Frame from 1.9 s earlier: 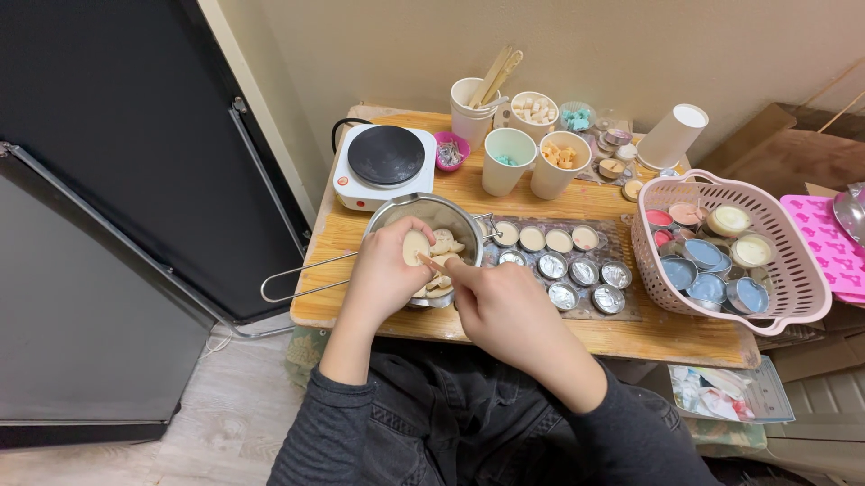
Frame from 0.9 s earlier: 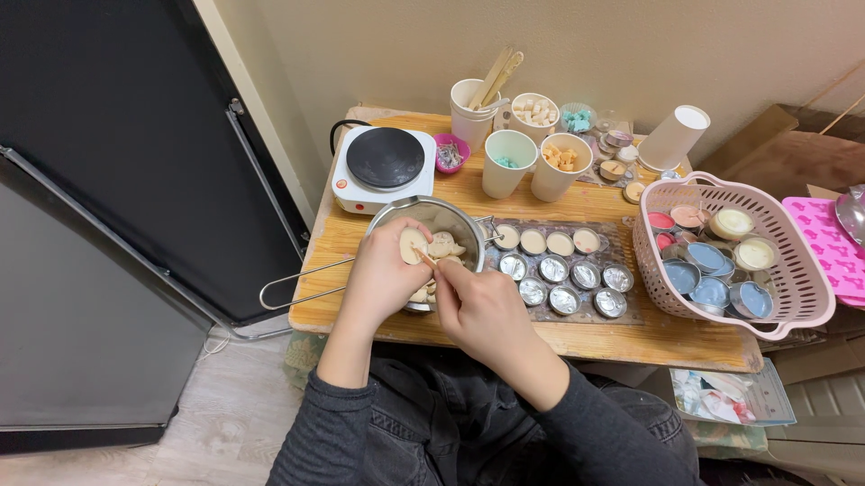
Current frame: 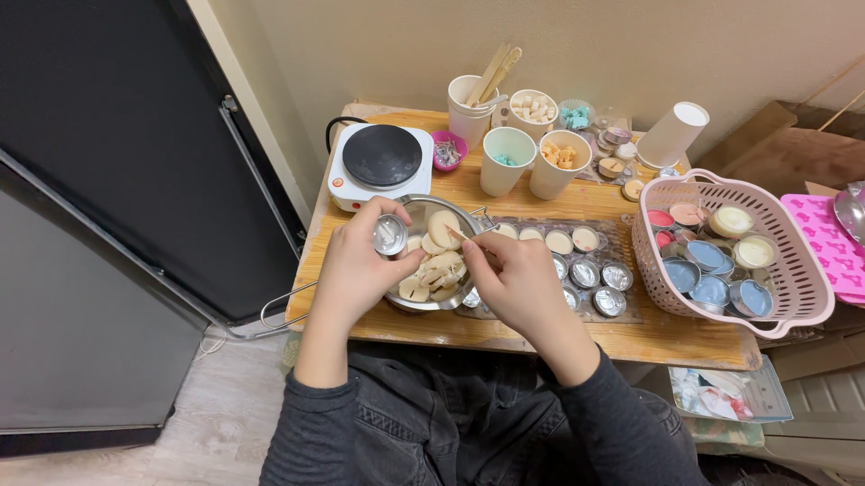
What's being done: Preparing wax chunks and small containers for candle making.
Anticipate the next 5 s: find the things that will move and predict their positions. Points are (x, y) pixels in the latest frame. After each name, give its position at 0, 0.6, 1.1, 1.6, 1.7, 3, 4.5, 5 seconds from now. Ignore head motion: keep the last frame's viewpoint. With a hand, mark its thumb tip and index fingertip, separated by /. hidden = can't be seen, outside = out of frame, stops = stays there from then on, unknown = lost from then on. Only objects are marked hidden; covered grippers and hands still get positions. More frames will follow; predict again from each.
wooden craft stick: (458, 235) (445, 253) (461, 243) (449, 243) (444, 243) (439, 267) hidden (424, 277)
aluminium tealight cup: (389, 236) (404, 243) (402, 236) (424, 250) (424, 251) (428, 260) (368, 231) (369, 230)
beige wax disc: (445, 228) (438, 247) stops
left hand: (423, 257)/(403, 226) (443, 267)/(417, 227) (445, 268)/(414, 220) (452, 267)/(440, 242) (448, 268)/(438, 242) (453, 279)/(442, 251) (391, 240)/(374, 216) (391, 240)/(375, 216)
right hand: (466, 245)/(468, 249) (454, 261)/(460, 270) (485, 260)/(482, 260) (469, 263)/(465, 246) (467, 266)/(462, 248) (483, 280)/(462, 263) (432, 283)/(420, 270) (444, 287)/(434, 277)

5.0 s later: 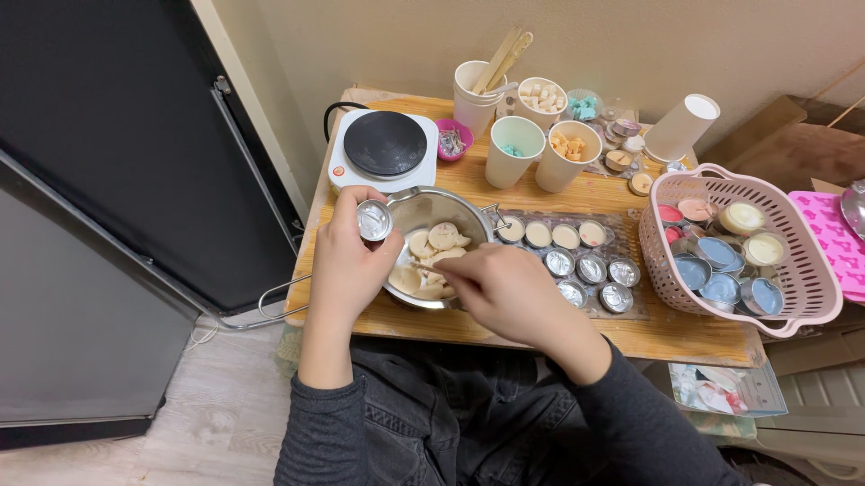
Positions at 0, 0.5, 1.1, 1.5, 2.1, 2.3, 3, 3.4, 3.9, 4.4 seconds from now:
wooden craft stick: (430, 269) (417, 273) (465, 251) (508, 263) (636, 257) (609, 229) (515, 193) (491, 178) (575, 157) (493, 194)
aluminium tealight cup: (373, 220) (373, 221) (384, 225) (464, 224) hidden hidden hidden hidden hidden hidden
aluminium tealight cup: hidden hidden hidden hidden hidden hidden (503, 224) (498, 223) (528, 207) (445, 248)
beige wax disc: hidden hidden hidden hidden hidden hidden (503, 223) (498, 222) (530, 206) (445, 246)
steel melting pot with wire handle: (431, 246) (431, 246) (431, 246) (431, 246) (431, 246) (426, 247) (405, 249) (414, 251) (417, 253) (433, 248)
left hand: (395, 231)/(380, 205) (395, 230)/(379, 204) (412, 233)/(392, 207) (503, 245)/(466, 209) (584, 319)/(574, 266) (543, 297)/(553, 237) (486, 270)/(497, 214) (420, 259)/(383, 220) (397, 261)/(357, 229) (442, 272)/(428, 210)
right hand: (450, 279)/(440, 269) (439, 266)/(454, 278) (488, 245)/(504, 260) (534, 269)/(540, 269) (588, 286)/(617, 290) (570, 265)/(605, 272) (499, 245)/(529, 228) (477, 238)/(502, 209) (507, 214)/(553, 188) (435, 269)/(480, 225)

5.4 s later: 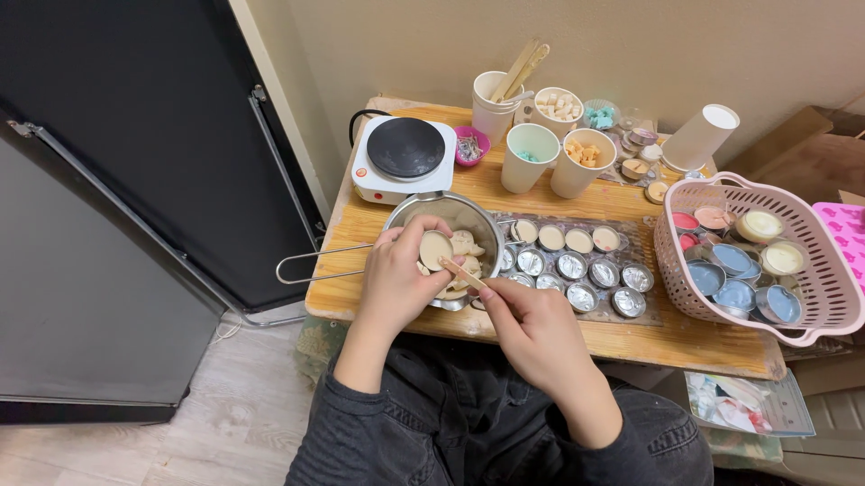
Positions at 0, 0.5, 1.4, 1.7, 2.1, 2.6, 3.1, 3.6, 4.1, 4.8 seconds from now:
wooden craft stick: (464, 274) (466, 279) (464, 266) (462, 263) (459, 255) (452, 246) (457, 239) (455, 242) (476, 222) (469, 243)
aluminium tealight cup: (434, 250) (444, 255) (447, 247) (446, 247) (445, 241) (440, 238) (444, 233) (441, 235) (416, 220) (434, 231)
beige wax disc: (435, 250) (444, 255) (445, 247) (444, 247) (444, 241) (439, 237) (445, 230) (441, 234) (461, 214) (462, 239)
left hand: (462, 263)/(444, 234) (457, 266)/(454, 244) (450, 263)/(454, 234) (452, 265)/(454, 236) (455, 259)/(455, 231) (450, 255)/(450, 226) (458, 245)/(454, 217) (456, 252)/(451, 226) (450, 250)/(428, 213) (464, 261)/(447, 219)
right hand: (487, 293)/(479, 288) (487, 298)/(483, 297) (485, 282)/(487, 297) (478, 280)/(481, 295) (472, 274)/(472, 285) (460, 260)/(467, 278) (464, 256)/(469, 266) (462, 259)/(466, 262) (484, 234)/(485, 242) (482, 252)/(491, 268)

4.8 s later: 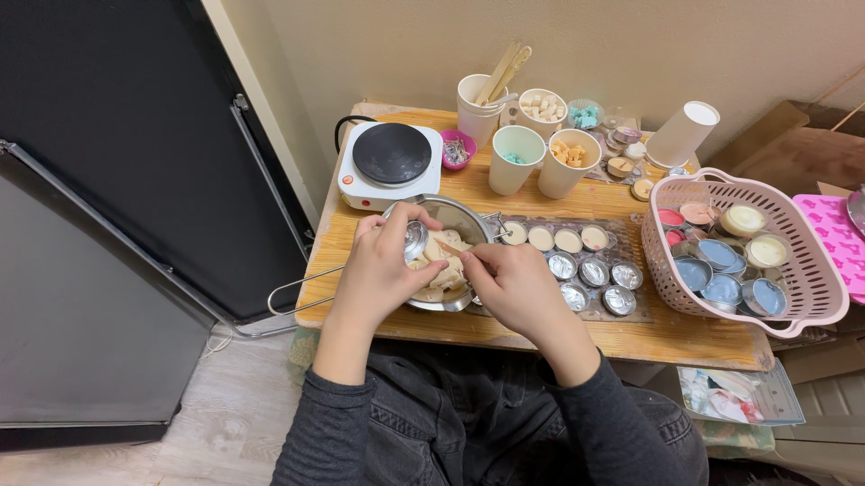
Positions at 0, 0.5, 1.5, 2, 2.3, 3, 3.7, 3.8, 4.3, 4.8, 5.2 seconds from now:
wooden craft stick: (451, 248) (465, 244) (436, 246) (456, 249) (454, 257) (459, 261) (445, 259) (443, 261) (522, 243) (631, 263) (655, 272)
aluminium tealight cup: (412, 239) (415, 234) (425, 250) (429, 254) (430, 255) (428, 257) (378, 252) (376, 252) (455, 252) (521, 276) (565, 292)
left hand: (447, 267)/(427, 226) (461, 264)/(427, 220) (445, 266)/(442, 244) (451, 270)/(445, 244) (450, 271)/(443, 245) (448, 274)/(441, 243) (407, 248)/(385, 237) (408, 249)/(384, 235) (491, 263)/(445, 231) (583, 273)/(575, 241) (619, 309)/(614, 265)
right hand: (464, 257)/(474, 272) (487, 262)/(482, 267) (463, 265)/(463, 257) (487, 260)/(487, 256) (481, 269)/(479, 264) (487, 270)/(483, 277) (459, 269)/(456, 260) (464, 268)/(455, 258) (545, 256)/(542, 253) (645, 281)/(626, 297) (669, 291)/(651, 304)

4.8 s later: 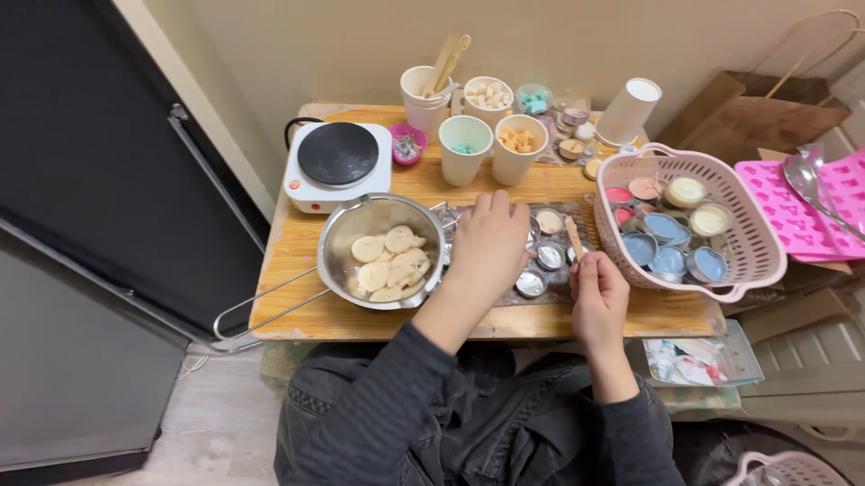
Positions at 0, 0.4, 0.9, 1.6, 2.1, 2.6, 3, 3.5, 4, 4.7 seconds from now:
wooden craft stick: (574, 239) (596, 245) (610, 276) (612, 279) (586, 281) (565, 287) (577, 276) (582, 264) (391, 232) (539, 252)
aluminium tealight cup: (461, 262) (509, 274) (560, 286) stops
left hand: (527, 254)/(516, 223) (567, 285)/(560, 242) (558, 316)/(565, 258) (547, 273)/(536, 251) (387, 233)/(371, 223) (387, 250)/(373, 236) (387, 255)/(373, 240) (440, 287)/(428, 269) (377, 286)/(364, 279) (417, 276)/(406, 263)
right hand: (589, 256)/(573, 273) (610, 263)/(595, 277) (627, 292)/(616, 303) (626, 294)/(606, 299) (574, 293)/(582, 291) (550, 293)/(554, 288) (559, 286)/(560, 281) (565, 273)/(563, 267) (400, 247)/(396, 239) (546, 262)/(529, 256)

